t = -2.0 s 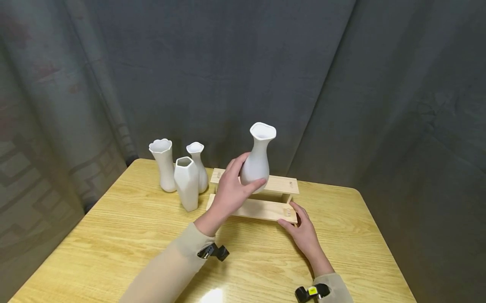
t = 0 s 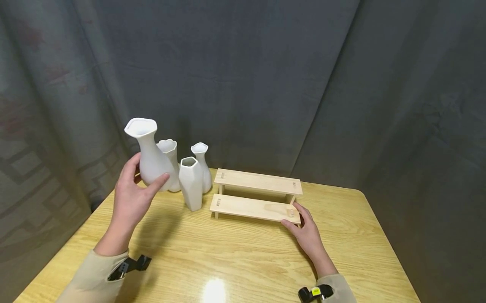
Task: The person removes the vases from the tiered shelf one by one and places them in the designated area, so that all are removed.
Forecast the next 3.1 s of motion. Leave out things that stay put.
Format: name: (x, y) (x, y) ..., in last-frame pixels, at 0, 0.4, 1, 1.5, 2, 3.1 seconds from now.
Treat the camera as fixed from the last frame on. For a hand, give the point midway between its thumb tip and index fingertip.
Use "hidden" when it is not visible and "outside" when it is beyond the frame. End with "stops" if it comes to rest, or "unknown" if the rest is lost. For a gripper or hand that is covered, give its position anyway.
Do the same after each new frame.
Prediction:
white bulbous vase with flared rim: (151, 157) (149, 160) (153, 170) (158, 176) (159, 180) (160, 181)
left hand: (157, 164) (154, 167) (155, 176) (160, 181) (160, 184) (160, 186)

